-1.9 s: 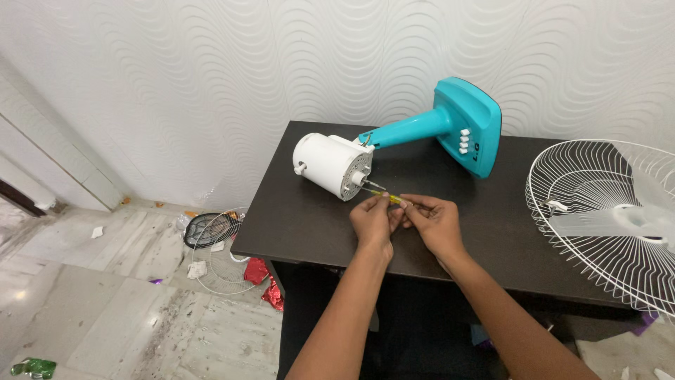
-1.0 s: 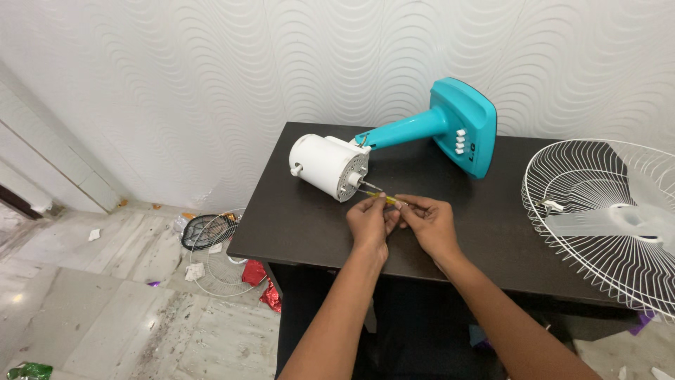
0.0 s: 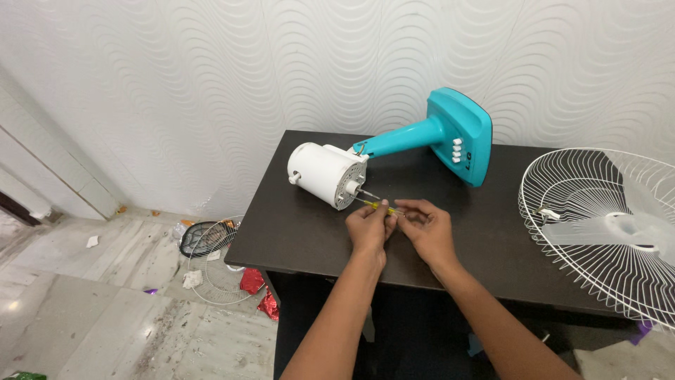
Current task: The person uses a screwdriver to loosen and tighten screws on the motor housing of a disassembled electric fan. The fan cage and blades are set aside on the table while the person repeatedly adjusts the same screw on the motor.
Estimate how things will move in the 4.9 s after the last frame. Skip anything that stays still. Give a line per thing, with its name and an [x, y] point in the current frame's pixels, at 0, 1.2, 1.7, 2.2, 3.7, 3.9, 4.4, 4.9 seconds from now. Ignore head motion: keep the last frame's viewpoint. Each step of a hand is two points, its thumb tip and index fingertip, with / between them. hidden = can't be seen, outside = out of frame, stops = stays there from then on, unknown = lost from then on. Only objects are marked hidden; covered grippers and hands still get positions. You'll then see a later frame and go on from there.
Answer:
yellow-handled screwdriver: [384, 207] [383, 208] [383, 206] [384, 206] [381, 210] [381, 211] [318, 197] [327, 195]
left hand: [386, 201]/[388, 205] [385, 203]/[388, 205] [385, 202]/[388, 205] [384, 203]/[389, 204] [381, 205]/[384, 204] [382, 205]/[387, 205] [337, 202]/[324, 198] [340, 209]/[323, 172]
right hand: [396, 217]/[396, 204] [398, 214]/[396, 211] [399, 215]/[398, 208] [396, 214]/[394, 208] [395, 218]/[395, 213] [394, 217]/[395, 207] [356, 204]/[364, 195] [354, 197]/[361, 195]

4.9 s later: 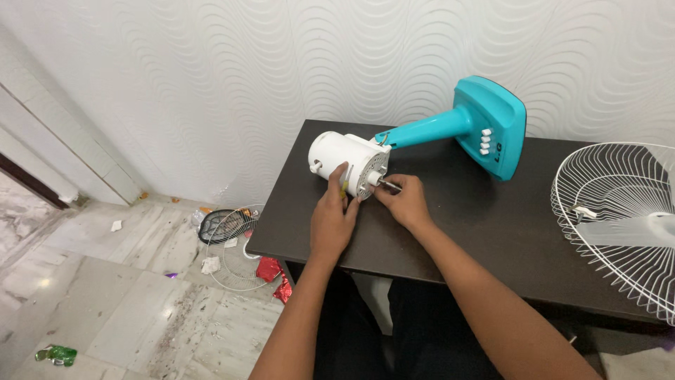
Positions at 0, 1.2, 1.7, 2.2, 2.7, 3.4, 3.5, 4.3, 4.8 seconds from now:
yellow-handled screwdriver: [345, 187] [470, 219] [475, 223] stops
white wire fan cage with blades: [629, 228] [629, 228] [629, 228] [629, 228] [629, 228] outside outside outside outside
left hand: [358, 201]/[342, 163] [469, 229]/[471, 211] [474, 232]/[475, 212] stops
right hand: [372, 189]/[378, 187] [580, 218]/[578, 210] [571, 219]/[572, 216] [581, 220]/[579, 218] [591, 208]/[588, 204] [548, 203]/[545, 200] [548, 205]/[544, 201] [564, 208]/[562, 208] [562, 207]/[558, 209]

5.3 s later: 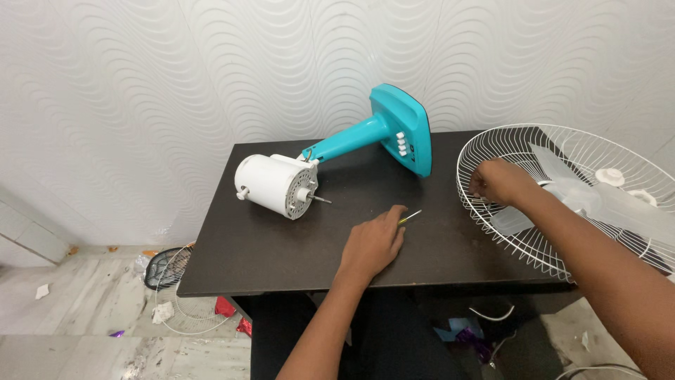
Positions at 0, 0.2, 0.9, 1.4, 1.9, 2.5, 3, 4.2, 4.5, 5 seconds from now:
yellow-handled screwdriver: [403, 220] [403, 220] [372, 194] [365, 206] [337, 225] [326, 217] [326, 216] [317, 217] [318, 215] [325, 218]
left hand: [402, 230]/[401, 210] [402, 230]/[401, 210] [372, 180]/[373, 191] [301, 202]/[255, 156] [296, 203]/[252, 163] [293, 202]/[250, 165] stops
right hand: [480, 192]/[474, 192] [482, 192]/[473, 191] [375, 210]/[375, 175] [370, 212]/[364, 209] [334, 225]/[333, 226] [324, 216]/[323, 213] [324, 216]/[324, 213] [314, 220]/[316, 210] [322, 223]/[314, 208] [317, 219]/[319, 209]

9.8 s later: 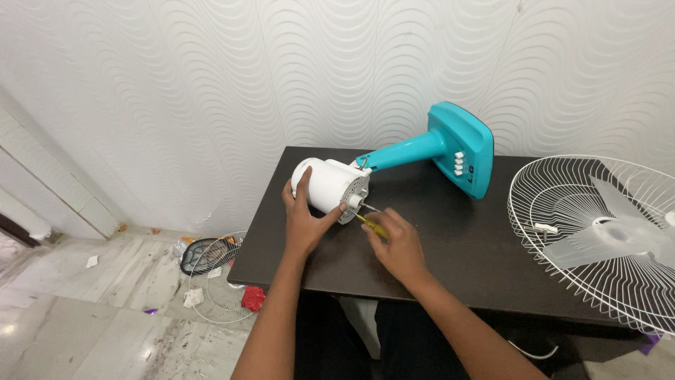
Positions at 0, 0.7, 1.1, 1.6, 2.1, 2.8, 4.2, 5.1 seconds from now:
left hand: [345, 208]/[307, 167] [345, 209]/[306, 167] [345, 208]/[306, 167] [345, 209]/[306, 167] [345, 209]/[306, 167] [345, 209]/[306, 168] [345, 209]/[306, 168] [358, 220]/[380, 225]

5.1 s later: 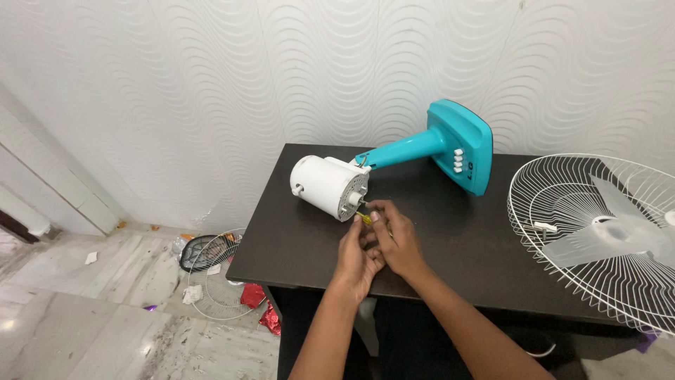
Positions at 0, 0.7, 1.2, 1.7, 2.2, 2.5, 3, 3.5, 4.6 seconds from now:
left hand: [358, 217]/[380, 222] [370, 217]/[374, 218] [376, 215]/[380, 220] stops
right hand: [374, 217]/[370, 209] [391, 222]/[391, 240] [392, 226]/[395, 218] [393, 224]/[392, 219] [392, 224]/[392, 220] [389, 229]/[392, 216] [389, 227]/[390, 217] [391, 224]/[391, 218] [392, 223]/[393, 217]

